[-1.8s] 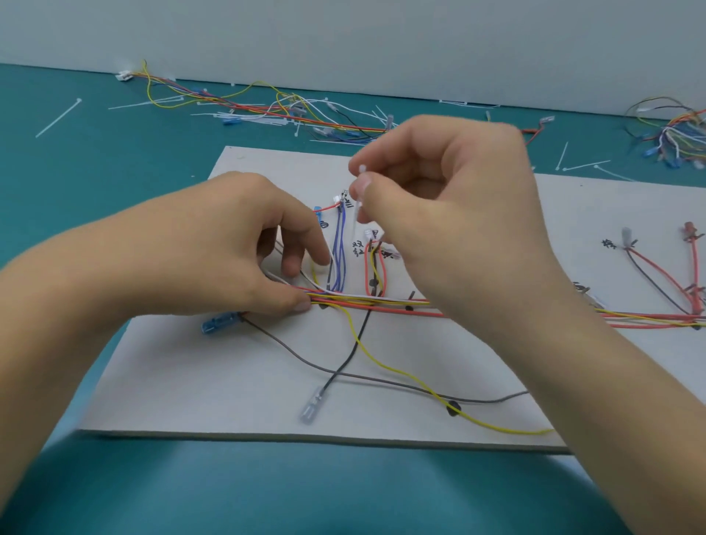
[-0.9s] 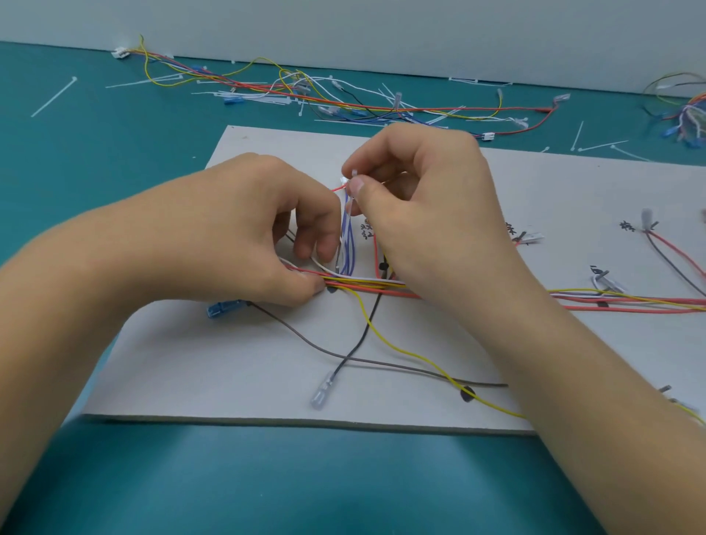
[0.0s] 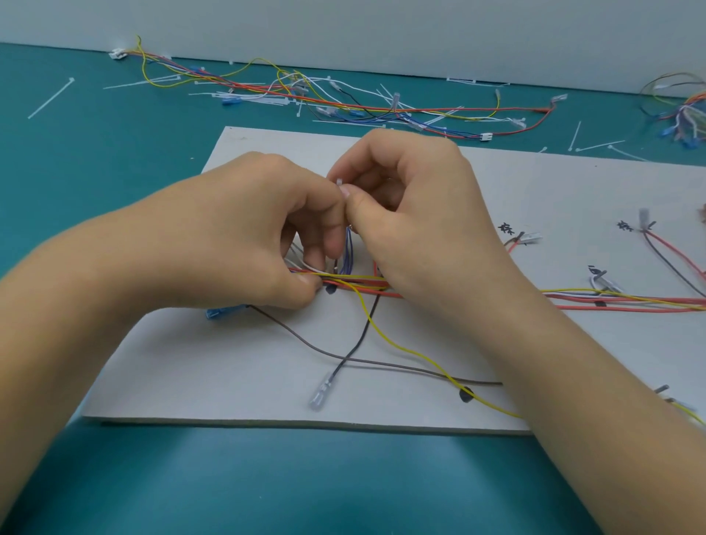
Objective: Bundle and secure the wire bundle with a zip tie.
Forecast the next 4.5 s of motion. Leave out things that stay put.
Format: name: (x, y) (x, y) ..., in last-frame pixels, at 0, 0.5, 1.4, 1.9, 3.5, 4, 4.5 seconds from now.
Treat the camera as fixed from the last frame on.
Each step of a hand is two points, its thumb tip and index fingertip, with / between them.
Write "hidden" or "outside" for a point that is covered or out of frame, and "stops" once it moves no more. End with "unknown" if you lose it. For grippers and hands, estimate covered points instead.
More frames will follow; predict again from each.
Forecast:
white zip tie: (340, 224) (335, 244) (327, 256) (331, 255) (352, 270) (337, 261) (337, 265)
left hand: (312, 287)/(328, 270) (328, 296)/(323, 274) (352, 322)/(330, 303) (307, 305)/(303, 305) (340, 305)/(327, 313) (319, 348)/(277, 328) (315, 266)/(292, 285)
right hand: (351, 192)/(335, 189) (346, 209)/(327, 208) (342, 221)/(324, 217) (345, 220)/(327, 218) (355, 235)/(330, 234) (349, 231)/(333, 231) (346, 234)/(332, 234)

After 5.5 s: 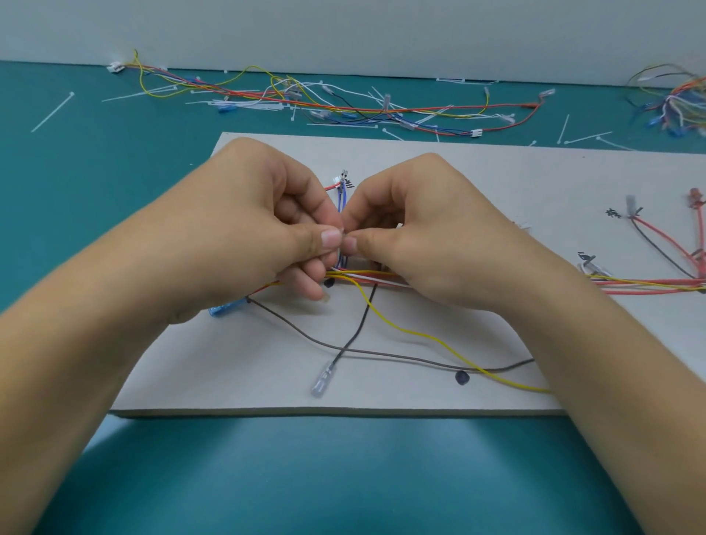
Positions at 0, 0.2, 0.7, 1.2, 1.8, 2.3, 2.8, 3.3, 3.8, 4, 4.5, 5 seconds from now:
left hand: (328, 239)/(329, 243) (328, 239)/(328, 238) (322, 236)/(317, 224) (323, 238)/(321, 223) (326, 243)/(324, 229) (324, 239)/(324, 226) (320, 238)/(317, 220) (338, 246)/(322, 217) (330, 249)/(321, 220) (330, 261)/(322, 231) (330, 270)/(329, 225) (329, 268)/(327, 221)
right hand: (345, 241)/(343, 247) (345, 239)/(345, 242) (346, 242)/(346, 249) (347, 244)/(345, 250) (345, 251)/(342, 256) (347, 248)/(350, 250) (343, 250)/(347, 251) (350, 243)/(347, 246) (353, 219)/(349, 231) (358, 199)/(354, 211) (330, 221)/(337, 224) (345, 230)/(348, 221)

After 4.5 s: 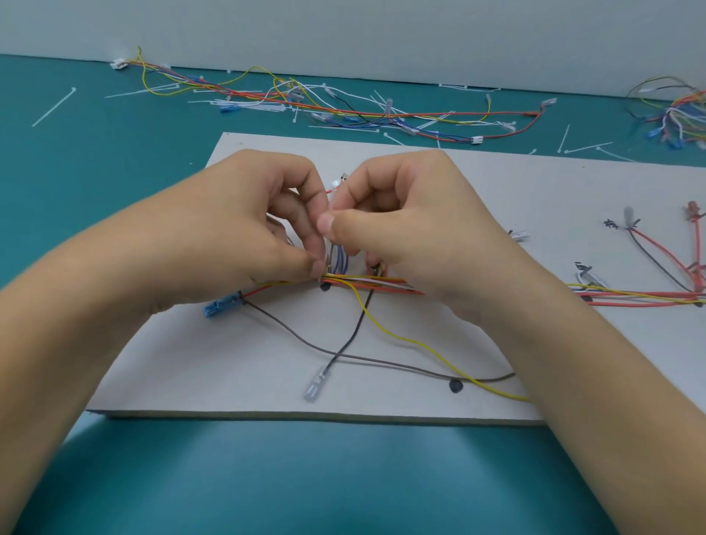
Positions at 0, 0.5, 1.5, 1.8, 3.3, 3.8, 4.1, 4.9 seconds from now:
white zip tie: (329, 247) (335, 241) (344, 226) stops
white zip tie: (394, 139) (394, 139) hidden hidden (447, 193) (435, 250) (422, 257) (404, 263)
left hand: (326, 273)/(327, 229) (325, 272)/(325, 225) (300, 235)/(338, 217) (330, 240)/(344, 226) (357, 269)/(361, 257) (354, 226)/(356, 237) (369, 256)/(365, 253) (360, 243)/(352, 252)
right hand: (328, 225)/(335, 228) (343, 234)/(345, 225) (393, 133)/(396, 129) (395, 112)/(394, 120) (479, 160)/(466, 153) (460, 222)/(456, 224) (465, 223)/(444, 205) (433, 245)/(427, 247)

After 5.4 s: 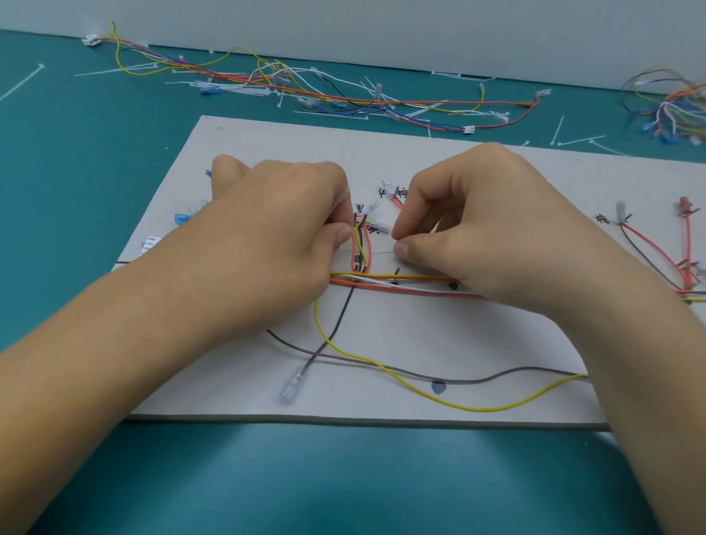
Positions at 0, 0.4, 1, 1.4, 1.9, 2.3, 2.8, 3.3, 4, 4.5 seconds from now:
white zip tie: (377, 253) (377, 260) (379, 259) (375, 236) (375, 240) (375, 244) (374, 242) (373, 241) (382, 237) (386, 226)
left hand: (337, 211)/(337, 224) (354, 252)/(365, 248) (363, 251)/(363, 235) (362, 243)/(366, 244) (359, 244)/(365, 247) (361, 247)/(369, 250) (366, 243)/(372, 249) (362, 241)/(368, 242) (374, 236)/(370, 246) (364, 238)/(370, 241)
right hand: (399, 248)/(403, 247) (395, 254)/(390, 248) (394, 259)/(394, 240) (392, 255)/(400, 226) (384, 254)/(395, 226) (380, 261)/(392, 236) (378, 253)/(385, 231) (386, 247)/(380, 232) (391, 240)/(393, 222) (408, 217)/(412, 204)

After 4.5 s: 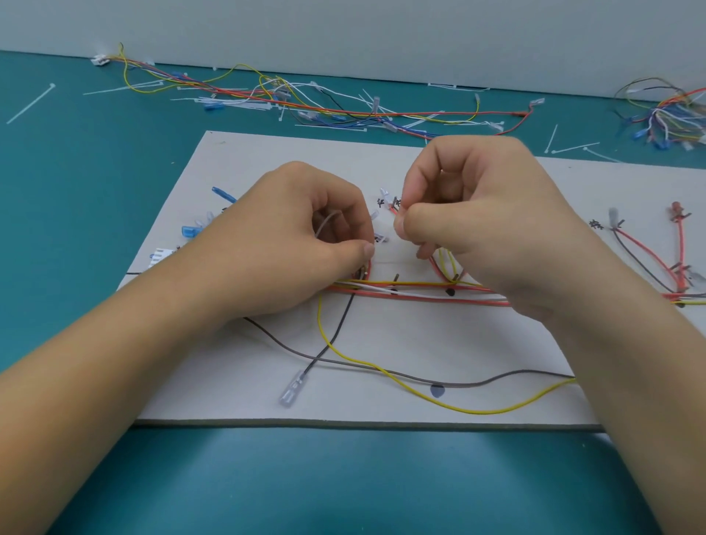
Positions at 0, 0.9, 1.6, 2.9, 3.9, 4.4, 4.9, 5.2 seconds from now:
white zip tie: (385, 235) (389, 232) (389, 229) (373, 257) stops
white zip tie: (424, 119) (424, 119) (424, 119) hidden (414, 116) (416, 129) (420, 150) (422, 217)
left hand: (364, 248)/(369, 250) (361, 254)/(361, 256) (353, 251)/(359, 258) (376, 279)/(374, 285) stops
right hand: (405, 227)/(408, 214) (422, 211)/(455, 188) (425, 208)/(464, 192) (418, 141)/(437, 132) (429, 119)/(405, 114) (438, 123)/(427, 107) (440, 145)/(404, 112) (428, 206)/(401, 172)

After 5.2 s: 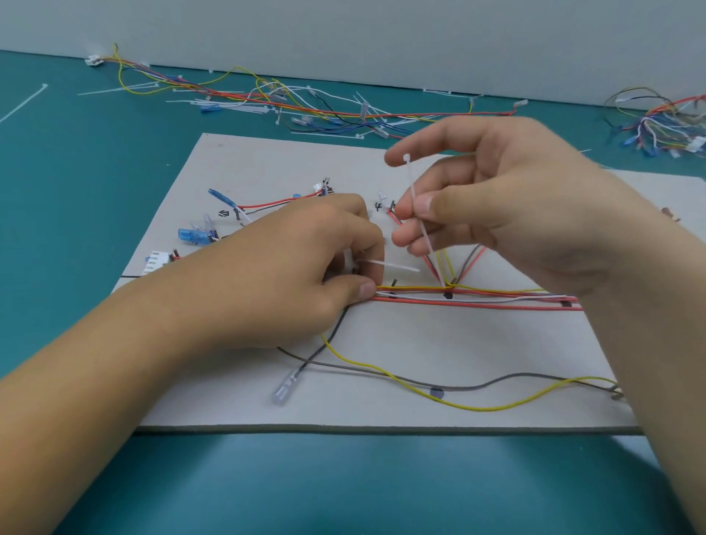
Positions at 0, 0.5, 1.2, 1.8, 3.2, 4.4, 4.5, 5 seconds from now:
white zip tie: (421, 221) (426, 231) (441, 248) (431, 261) (403, 273) (405, 281) stops
left hand: (375, 284)/(374, 287) (396, 299)/(389, 296) (392, 287)/(391, 298) (389, 287)/(389, 292) (416, 323)/(401, 316) (420, 344)/(406, 323) (417, 354)/(406, 332) (420, 348)/(416, 319)
right hand: (426, 210)/(400, 177) (430, 212)/(429, 212) (426, 219)/(424, 208) (427, 232)/(426, 227) (400, 261)/(407, 255) (407, 276)/(410, 266) stops

